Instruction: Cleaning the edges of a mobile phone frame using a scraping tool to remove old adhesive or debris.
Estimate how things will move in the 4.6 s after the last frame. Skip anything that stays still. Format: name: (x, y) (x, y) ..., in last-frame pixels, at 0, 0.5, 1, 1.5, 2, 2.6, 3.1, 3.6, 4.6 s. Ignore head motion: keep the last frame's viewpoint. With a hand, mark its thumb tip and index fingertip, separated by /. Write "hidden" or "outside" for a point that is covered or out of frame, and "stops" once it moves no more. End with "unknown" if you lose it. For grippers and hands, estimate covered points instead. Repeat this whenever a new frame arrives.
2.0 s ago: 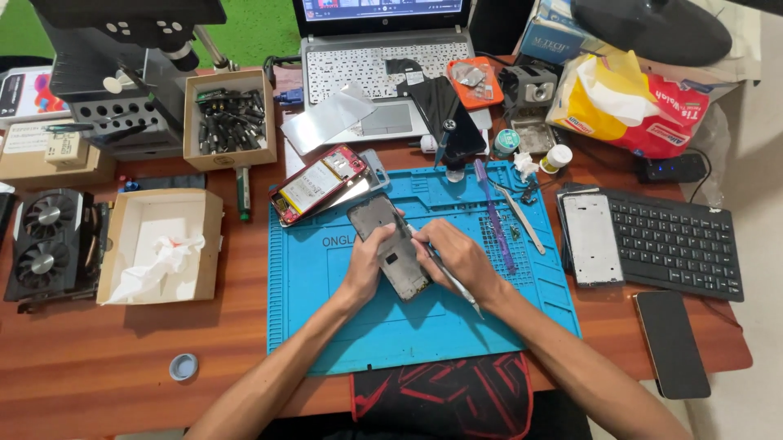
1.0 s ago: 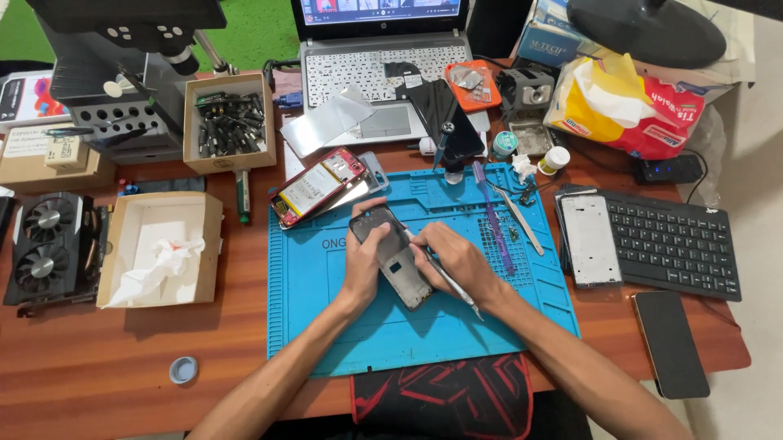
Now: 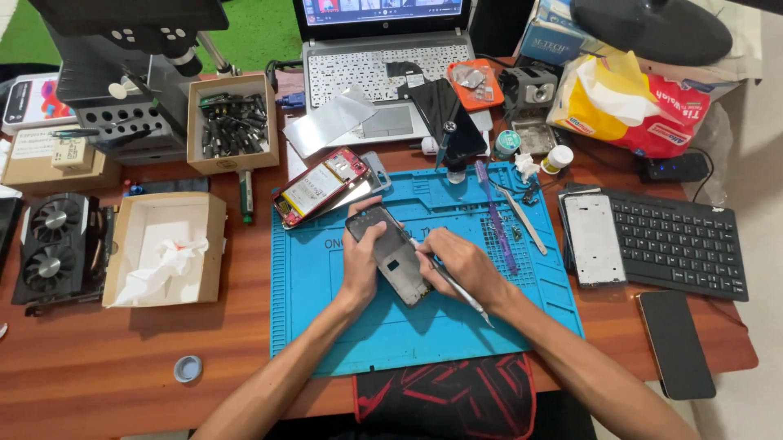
grey metal phone frame: (390, 254) (399, 261) (391, 256) (396, 259) (401, 264) (385, 250) (404, 268) (402, 269) (398, 262)
left hand: (382, 222)/(383, 197) (394, 229)/(395, 203) (385, 221)/(386, 199) (391, 225)/(391, 199) (398, 230)/(400, 204) (375, 217)/(371, 192) (397, 233)/(402, 206) (399, 234)/(405, 206) (391, 229)/(391, 205)
right hand: (415, 253)/(424, 260) (415, 245)/(422, 251) (417, 251)/(422, 256) (413, 249)/(420, 252) (418, 240)/(423, 246) (418, 259)/(424, 263) (417, 246)/(423, 246) (418, 245)/(419, 243) (415, 250)/(421, 253)

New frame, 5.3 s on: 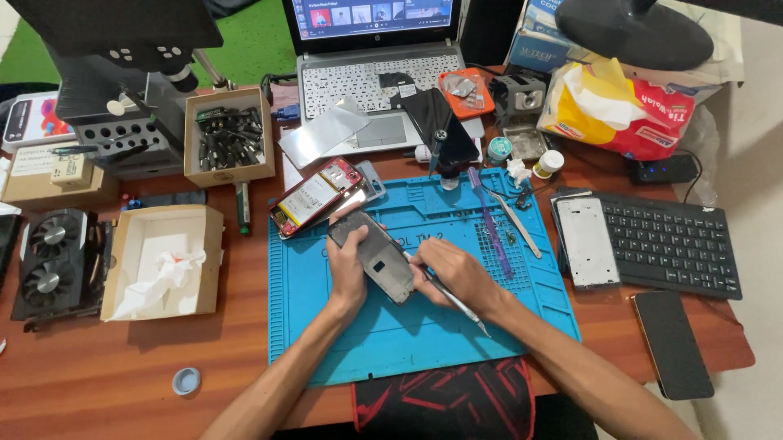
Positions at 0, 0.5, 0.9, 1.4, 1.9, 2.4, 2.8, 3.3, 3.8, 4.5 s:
grey metal phone frame: (374, 257) (384, 262) (392, 268) (397, 275) (390, 267) (370, 254) (367, 252) (395, 272) stops
silver scraping knife: (447, 295) (445, 290) (442, 283) (442, 277) (441, 284) (443, 293) (445, 294) (442, 281) stops
left hand: (366, 227)/(359, 206) (373, 228)/(371, 206) (384, 236)/(385, 210) (392, 240)/(396, 213) (385, 235)/(388, 209) (371, 223)/(354, 196) (364, 220)/(346, 195) (389, 238)/(392, 210) (391, 237)/(393, 210) (388, 226)/(392, 224)
right hand: (410, 267)/(417, 271) (411, 262)/(416, 267) (410, 257)/(415, 261) (410, 250)/(414, 250) (407, 255)/(413, 257) (407, 266)/(414, 270) (410, 268)/(415, 272) (411, 256)/(416, 259) (410, 254)/(414, 254) (411, 253)/(413, 249)

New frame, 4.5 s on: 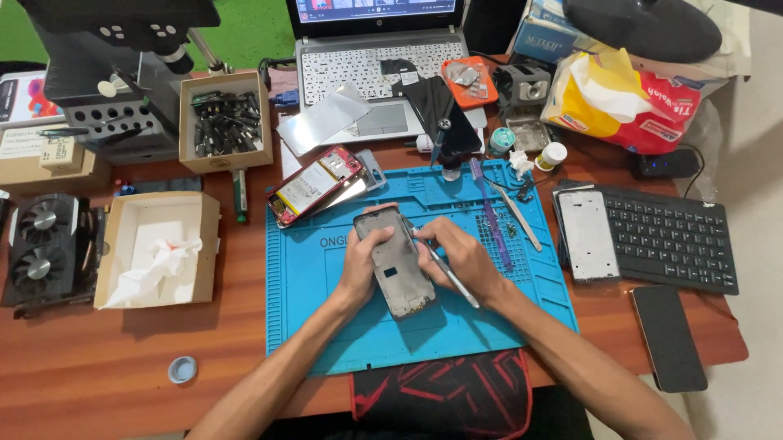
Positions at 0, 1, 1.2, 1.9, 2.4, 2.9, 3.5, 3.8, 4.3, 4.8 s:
grey metal phone frame: (394, 262) (396, 265) (391, 264) (384, 263) (393, 266) (397, 265) (383, 268) (395, 276) (405, 279) (400, 276)
silver scraping knife: (445, 269) (445, 268) (447, 268) (461, 251) (451, 262) (448, 266) (458, 258) (457, 242) (462, 240) (456, 255)
left hand: (392, 215)/(395, 213) (398, 229)/(402, 214) (395, 226)/(392, 219) (405, 226)/(398, 216) (398, 232)/(405, 208) (397, 228)/(403, 209) (407, 231)/(402, 217) (410, 246)/(417, 204) (423, 262)/(435, 214) (432, 258)/(438, 235)
right hand: (415, 243)/(416, 239) (412, 249)/(418, 242) (413, 247)/(416, 240) (431, 224)/(424, 224) (418, 235)/(419, 235) (416, 237)/(418, 236) (420, 234)/(418, 232) (422, 229)/(423, 219) (416, 227)/(417, 230) (428, 226)/(432, 232)

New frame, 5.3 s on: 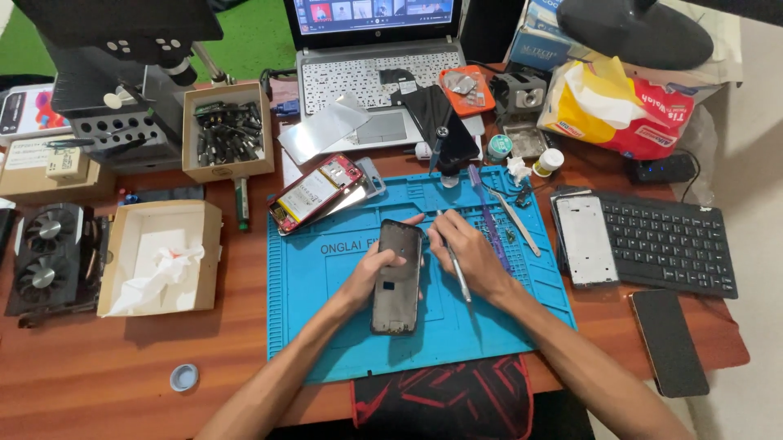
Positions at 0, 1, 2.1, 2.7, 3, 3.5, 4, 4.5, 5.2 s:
silver scraping knife: (455, 262) (452, 260) (455, 252) (452, 266) (448, 264) (453, 264) (455, 256) (462, 247) (454, 270)
left hand: (419, 257)/(426, 233) (419, 278)/(428, 210) (412, 272)/(425, 207) (419, 281)/(421, 261) (419, 282)/(422, 267) (425, 277)/(424, 264) (427, 274)/(433, 252) (404, 267)/(417, 209) (412, 240)/(408, 221)
right hand: (428, 231)/(435, 242) (421, 237)/(424, 244) (416, 241)/(426, 225) (422, 238)/(423, 237) (427, 239)/(427, 241) (423, 235)/(427, 237) (421, 233)/(420, 235) (436, 225)/(429, 223) (427, 248)/(423, 247)

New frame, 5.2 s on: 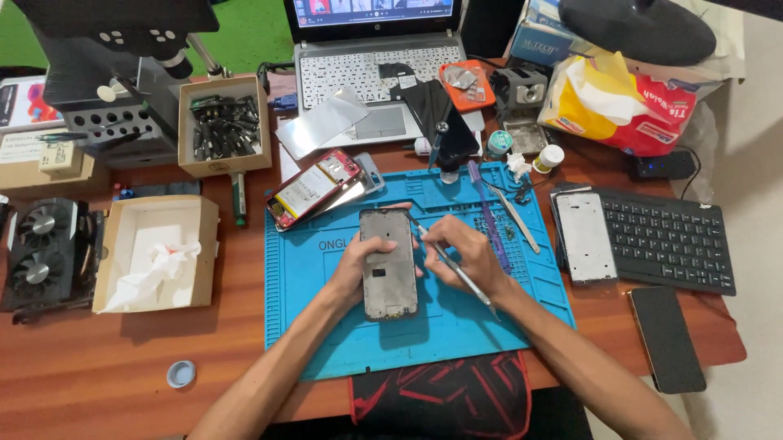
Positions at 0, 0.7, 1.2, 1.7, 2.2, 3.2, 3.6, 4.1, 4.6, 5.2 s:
silver scraping knife: (454, 266) (452, 264) (449, 264) (448, 261) (451, 262) (459, 260) (460, 260) (463, 260) (465, 260) (469, 255)
left hand: (411, 235)/(407, 216) (411, 235)/(408, 212) (409, 234)/(402, 214) (410, 233)/(403, 214) (411, 233)/(406, 211) (410, 243)/(409, 217) (412, 242)/(410, 218) (408, 247)/(408, 219) (404, 244)/(406, 216) (401, 252)/(408, 225)

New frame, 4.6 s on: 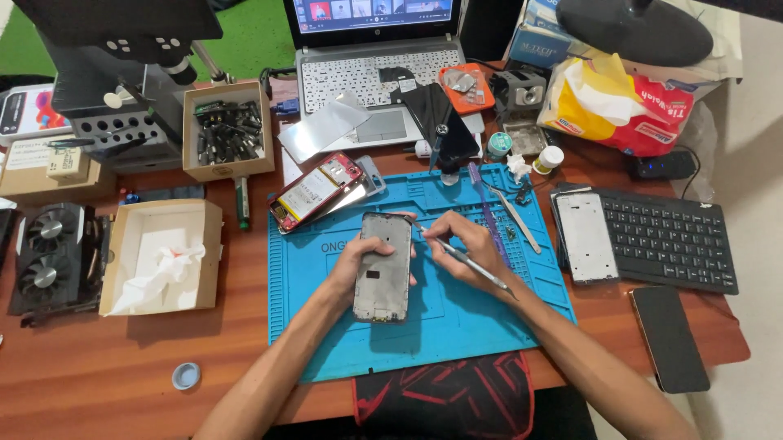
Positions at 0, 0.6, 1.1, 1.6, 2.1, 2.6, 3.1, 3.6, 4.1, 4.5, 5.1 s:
left hand: (405, 245)/(407, 218) (403, 253)/(409, 226) (404, 255)/(408, 231) (415, 252)/(414, 236) (417, 255)/(413, 235) (417, 258)/(413, 240) (406, 256)/(405, 237) (396, 257)/(407, 233) (401, 262)/(408, 241) (401, 263)/(414, 239) (402, 261)/(403, 242)

